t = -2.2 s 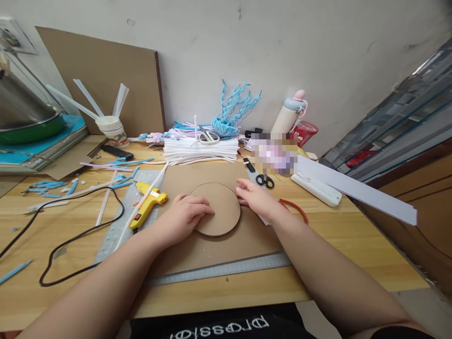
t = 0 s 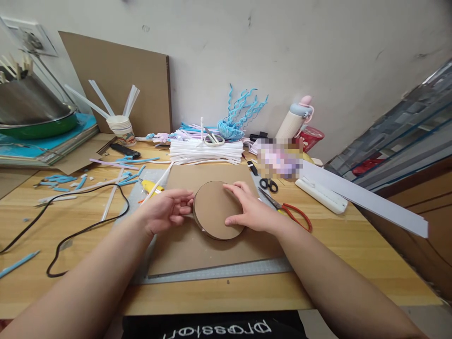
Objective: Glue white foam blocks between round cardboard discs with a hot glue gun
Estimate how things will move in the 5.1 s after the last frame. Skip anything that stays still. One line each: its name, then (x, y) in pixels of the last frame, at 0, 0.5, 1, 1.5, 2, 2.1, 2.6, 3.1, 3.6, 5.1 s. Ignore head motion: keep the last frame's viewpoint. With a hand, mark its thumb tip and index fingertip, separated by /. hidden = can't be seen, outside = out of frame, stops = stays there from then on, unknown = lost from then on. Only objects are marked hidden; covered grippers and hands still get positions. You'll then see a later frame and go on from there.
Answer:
plain round cardboard disc: (219, 210) (220, 197) (218, 205) (219, 205) (219, 219) (219, 226) (217, 205) (217, 236) (218, 202) (218, 226)
round cardboard disc with white foam blocks: (219, 214) (220, 189) (218, 194) (219, 194) (219, 209) (220, 213) (217, 194) (217, 224) (219, 187) (219, 214)
left hand: (196, 194)/(194, 199) (208, 200)/(201, 190) (212, 212)/(206, 202) (212, 212)/(206, 206) (209, 217)/(211, 207) (208, 220)/(211, 210) (210, 213)/(204, 208) (199, 222)/(222, 208) (212, 208)/(210, 198) (204, 217)/(211, 215)
right hand: (225, 222)/(222, 189) (232, 194)/(232, 180) (226, 211)/(224, 202) (226, 212)/(224, 196) (232, 222)/(224, 202) (234, 229)/(226, 205) (223, 214)/(222, 204) (227, 222)/(213, 219) (232, 209)/(233, 183) (232, 217)/(220, 210)

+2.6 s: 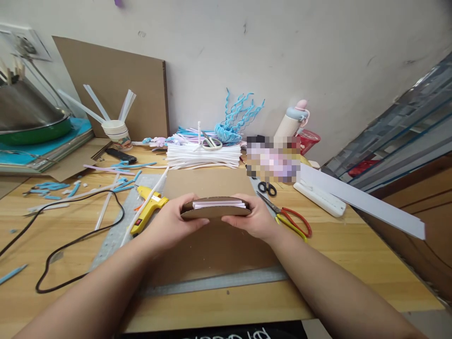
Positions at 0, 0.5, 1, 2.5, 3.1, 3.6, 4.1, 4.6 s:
plain round cardboard disc: (215, 212) (216, 245) (217, 210) (216, 235) (219, 228) (215, 214) (227, 192) (214, 208)
round cardboard disc with white foam blocks: (215, 201) (216, 231) (217, 193) (217, 221) (220, 218) (217, 202) (224, 195) (214, 195)
left hand: (208, 221)/(202, 215) (197, 231)/(220, 215) (211, 216)/(208, 205) (202, 226)/(209, 224) (193, 211)/(201, 214) (152, 184)/(159, 201) (182, 186)/(186, 192) (210, 215)/(206, 192)
right hand: (222, 221)/(221, 211) (226, 230)/(211, 227) (231, 217)/(231, 190) (232, 224)/(218, 217) (231, 226)/(219, 215) (223, 221)/(221, 208) (236, 188)/(231, 190) (224, 213)/(220, 197)

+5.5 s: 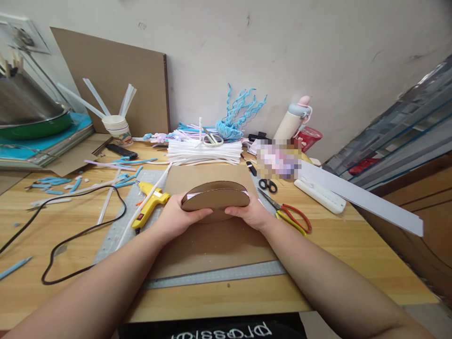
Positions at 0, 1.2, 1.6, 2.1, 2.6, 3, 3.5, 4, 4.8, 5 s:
plain round cardboard disc: (215, 204) (136, 145) (141, 148) (198, 190) (216, 203) (219, 236) (213, 218) (215, 215) (213, 214) (211, 215)
round cardboard disc with white foam blocks: (215, 191) (138, 144) (143, 148) (183, 169) (215, 186) (216, 220) hidden hidden hidden hidden
left hand: (213, 211)/(208, 200) (136, 156)/(132, 142) (138, 157)/(136, 145) (194, 189)/(191, 185) (212, 209)/(205, 191) (211, 221)/(217, 211) (213, 207)/(211, 198) (206, 201)/(207, 201) (208, 202)/(202, 196) (208, 204)/(201, 197)
right hand: (224, 211)/(220, 194) (197, 196)/(202, 181) (179, 294)/(173, 239) (241, 215)/(238, 232) (228, 209)/(225, 195) (240, 229)/(235, 209) (226, 207)/(220, 199) (225, 205)/(220, 203) (227, 199)/(236, 181) (210, 246)/(222, 186)

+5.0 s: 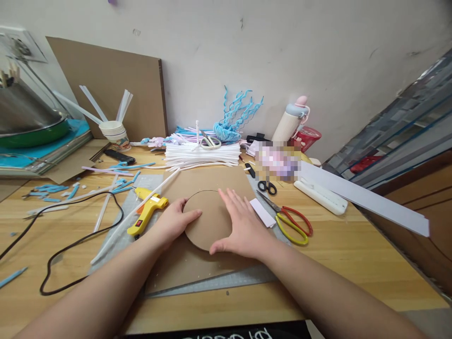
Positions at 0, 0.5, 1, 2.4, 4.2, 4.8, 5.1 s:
plain round cardboard disc: (209, 220) (209, 222) (234, 189) (235, 183) stops
yellow hot glue gun: (148, 208) (148, 208) (148, 208) (148, 208) (148, 208) (150, 205) (175, 213)
translucent glue stick: hidden hidden hidden (80, 107) hidden (237, 234) (233, 253)
long white paper tube: (134, 213) (134, 213) (140, 206) (88, 197) stops
left hand: (205, 209)/(199, 201) (127, 177)/(124, 177) (137, 209)/(134, 209) (110, 126)/(95, 118) unknown
right hand: (208, 252)/(220, 190) (202, 263)/(203, 207) (238, 194)/(231, 191) (251, 186)/(257, 168) (224, 220)/(209, 216) (223, 210)/(214, 213) (213, 236)/(207, 239)

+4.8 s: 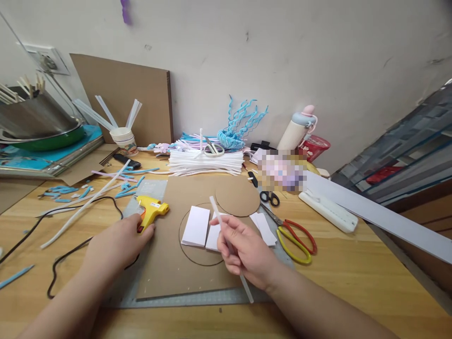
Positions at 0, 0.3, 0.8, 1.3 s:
yellow hot glue gun: (150, 212) (171, 223) (171, 220) (190, 225)
translucent glue stick: (232, 250) (226, 270) (217, 256) (223, 258)
left hand: (155, 222)/(139, 233) (174, 241)/(161, 253) (173, 244)/(160, 249) (188, 254)/(179, 261)
right hand: (219, 223)/(211, 225) (206, 250)/(202, 252) (209, 255)/(215, 269) (214, 251)/(218, 271)

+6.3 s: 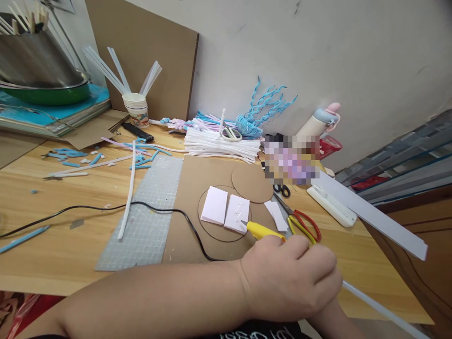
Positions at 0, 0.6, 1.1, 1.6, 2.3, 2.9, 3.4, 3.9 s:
yellow hot glue gun: (267, 234) (279, 231) (281, 221) (268, 213) (269, 225) (266, 236) (281, 242) (280, 245)
translucent glue stick: (385, 311) (409, 315) (376, 269) (357, 253) (352, 260) (352, 276) (364, 279) (361, 290)
left hand: (328, 273)/(320, 272) (350, 297)/(366, 276) (262, 282)/(262, 277) (238, 270)/(240, 266) (237, 275)/(237, 271) (235, 264)/(236, 256) (236, 262)/(236, 253) (232, 263)/(234, 255)

